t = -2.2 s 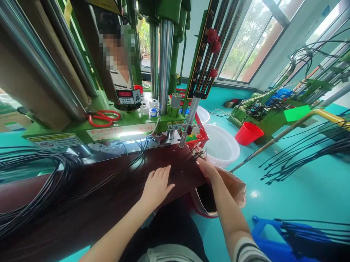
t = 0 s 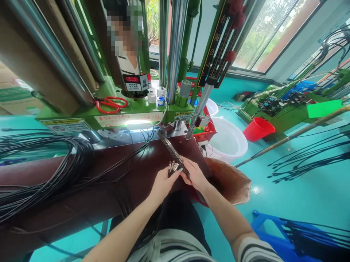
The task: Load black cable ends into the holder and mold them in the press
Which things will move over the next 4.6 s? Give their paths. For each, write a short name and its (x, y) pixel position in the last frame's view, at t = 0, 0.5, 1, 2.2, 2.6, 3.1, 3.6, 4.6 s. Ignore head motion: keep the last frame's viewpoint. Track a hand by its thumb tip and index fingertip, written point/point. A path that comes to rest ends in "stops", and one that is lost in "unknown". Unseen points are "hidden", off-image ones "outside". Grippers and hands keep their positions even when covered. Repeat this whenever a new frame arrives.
slotted metal holder bar: (173, 153) (169, 149) (173, 150) (168, 153) (169, 153) (167, 156) (166, 156) (164, 158)
right hand: (184, 160)/(177, 155) (181, 164)/(176, 156) (184, 161)/(178, 154) (180, 165)/(175, 158) (180, 165)/(175, 157) (179, 167)/(173, 160) stops

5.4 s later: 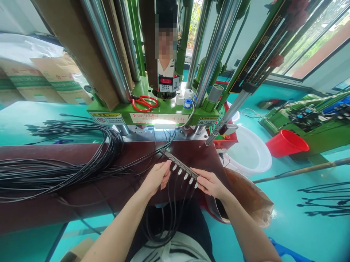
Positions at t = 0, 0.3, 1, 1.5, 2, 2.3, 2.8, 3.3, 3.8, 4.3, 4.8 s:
bunch of black cables with silver plugs: (176, 202) (176, 201) (175, 204) (190, 186) (178, 177) stops
slotted metal holder bar: (181, 165) (181, 165) (181, 165) (190, 151) (168, 149) (171, 149) stops
left hand: (172, 159)/(166, 172) (171, 159)/(164, 173) (173, 161)/(170, 172) (166, 166)/(166, 163) (152, 143)/(151, 143) (152, 139)/(152, 141) (153, 142)/(153, 144) stops
right hand: (197, 177)/(189, 169) (197, 177)/(189, 169) (198, 178)/(190, 171) (207, 158)/(201, 155) (182, 146)/(176, 144) (186, 140)/(182, 141) stops

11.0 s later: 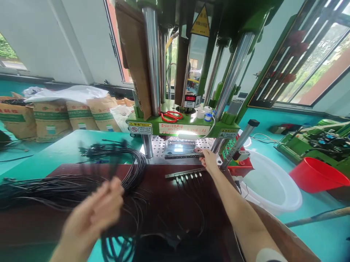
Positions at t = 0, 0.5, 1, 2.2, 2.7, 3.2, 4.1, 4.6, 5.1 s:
bunch of black cables with silver plugs: (194, 204) (194, 204) (196, 206) (188, 165) (185, 166) (184, 170) stops
bunch of black cables with molded plugs: (114, 200) (110, 159) (138, 166) hidden hidden hidden hidden hidden hidden
slotted metal holder bar: (183, 156) (189, 163) (185, 163) stops
left hand: (111, 186)/(109, 189) (113, 143)/(110, 143) (146, 157)/(143, 156) (195, 155)/(194, 155) (187, 149)/(188, 149) (177, 146)/(174, 144) (177, 147)/(177, 146) (178, 144)/(178, 145) (181, 146)/(181, 147)
right hand: (202, 149)/(201, 152) (208, 165)/(206, 163) (205, 172)/(198, 171) unknown

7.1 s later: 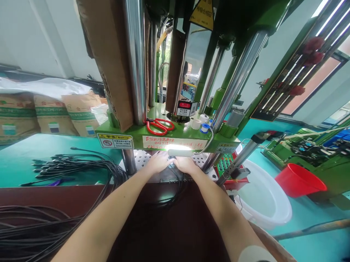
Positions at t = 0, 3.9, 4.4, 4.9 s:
right hand: (173, 159)/(174, 157) (227, 252)/(229, 230) unknown

